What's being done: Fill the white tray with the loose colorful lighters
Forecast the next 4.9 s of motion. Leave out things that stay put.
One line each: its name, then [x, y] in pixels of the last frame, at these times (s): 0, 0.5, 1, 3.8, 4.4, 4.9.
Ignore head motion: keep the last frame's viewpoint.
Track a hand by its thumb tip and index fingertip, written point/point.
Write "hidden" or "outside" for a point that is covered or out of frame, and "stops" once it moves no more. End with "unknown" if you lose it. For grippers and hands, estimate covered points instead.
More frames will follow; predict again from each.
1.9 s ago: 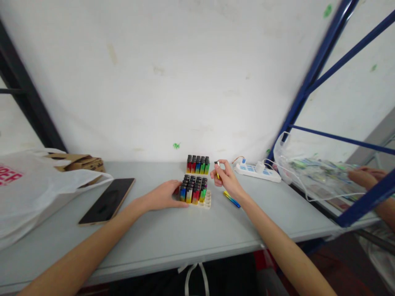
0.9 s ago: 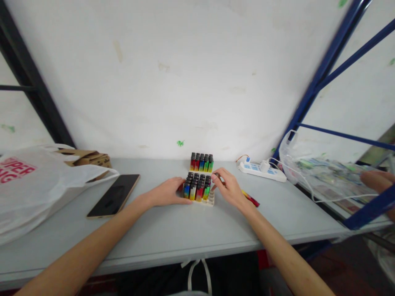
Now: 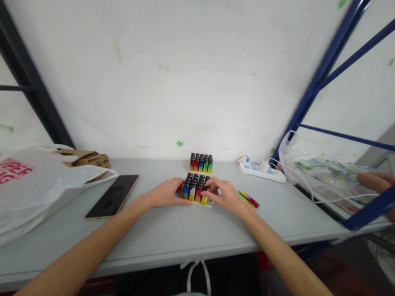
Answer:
red and yellow lighter: [251, 200] [251, 200] [251, 200] [219, 174] [214, 185] [215, 183]
right hand: [204, 194]/[205, 189] [204, 194]/[206, 188] [205, 193]/[206, 185] [215, 171]/[212, 178] [210, 185]/[215, 190] [238, 196]/[239, 193]

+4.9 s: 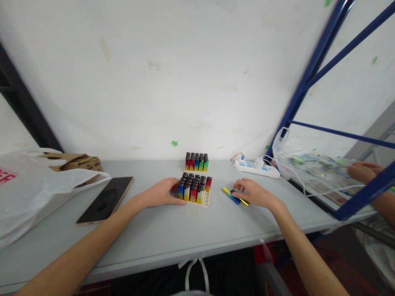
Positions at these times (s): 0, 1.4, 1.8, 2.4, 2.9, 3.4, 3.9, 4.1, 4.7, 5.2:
green and yellow lighter: [242, 199] [226, 173] [224, 173] [211, 187] stops
blue and yellow lighter: [231, 197] [231, 197] [231, 197] [231, 197] [231, 197] [229, 196] [228, 172] [223, 169] [227, 175] [226, 176]
right hand: [234, 194]/[235, 190] [219, 170]/[223, 180] [218, 170]/[216, 175] [208, 188]/[207, 185] [207, 188]/[204, 178] [226, 197]/[226, 193] [221, 171]/[221, 169] [219, 167]/[220, 173] [219, 171]/[224, 182] [219, 172]/[221, 181]

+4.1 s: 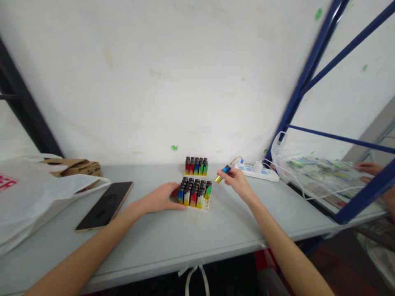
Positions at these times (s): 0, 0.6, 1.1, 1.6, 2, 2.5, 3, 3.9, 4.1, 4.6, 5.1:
white tray of lighters with empty slots: [194, 195] [194, 194] [194, 195] [194, 195] [194, 195] [195, 195] [196, 180] [196, 178] [195, 179] [195, 179] [195, 185]
full tray of colorful lighters: [196, 167] [196, 167] [196, 167] [196, 167] [196, 167] [196, 167] [196, 167] [196, 167] [196, 167] [202, 161] [202, 165]
blue and yellow lighter: [223, 173] [227, 179] [226, 180] [215, 196] [208, 196] [211, 180] stops
left hand: [187, 208]/[181, 195] [187, 208]/[180, 196] [187, 208]/[180, 196] [187, 209]/[181, 195] [187, 209]/[183, 195] [189, 208]/[185, 194] [192, 190]/[186, 184] [188, 178]/[186, 174] [182, 157]/[185, 161] [188, 158]/[190, 161] [187, 164]/[188, 161]
right hand: [219, 171]/[219, 177] [218, 175]/[224, 186] [218, 176]/[220, 185] [214, 192]/[222, 201] [208, 195]/[214, 200] [213, 200]/[218, 204] [217, 190]/[221, 195] [211, 155]/[203, 158] [211, 155]/[202, 157] unknown

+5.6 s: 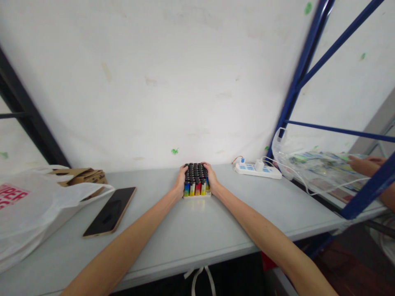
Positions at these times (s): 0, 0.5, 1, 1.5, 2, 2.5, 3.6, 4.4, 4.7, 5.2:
right hand: [204, 166]/[202, 164] [205, 164]/[201, 164] [207, 161]/[201, 162] [206, 160]/[200, 165] [204, 163]/[204, 159] [203, 162]/[203, 160] [203, 165]/[203, 160] [202, 163]/[202, 160] [195, 162]/[194, 162] [180, 167]/[188, 168]

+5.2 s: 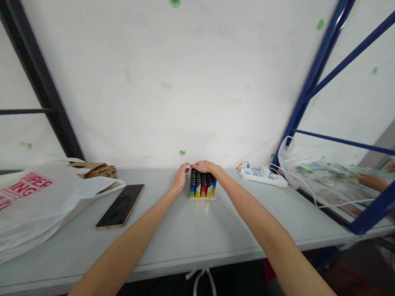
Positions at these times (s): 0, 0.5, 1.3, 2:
full tray of colorful lighters: [202, 172] [216, 175] [231, 185] [230, 185]
left hand: [186, 165]/[190, 164] [192, 165]/[195, 165] [215, 192]/[213, 174] [214, 197]/[213, 179]
right hand: [186, 168]/[194, 169] [204, 164]/[210, 168] [220, 172]/[222, 175] [219, 171]/[223, 176]

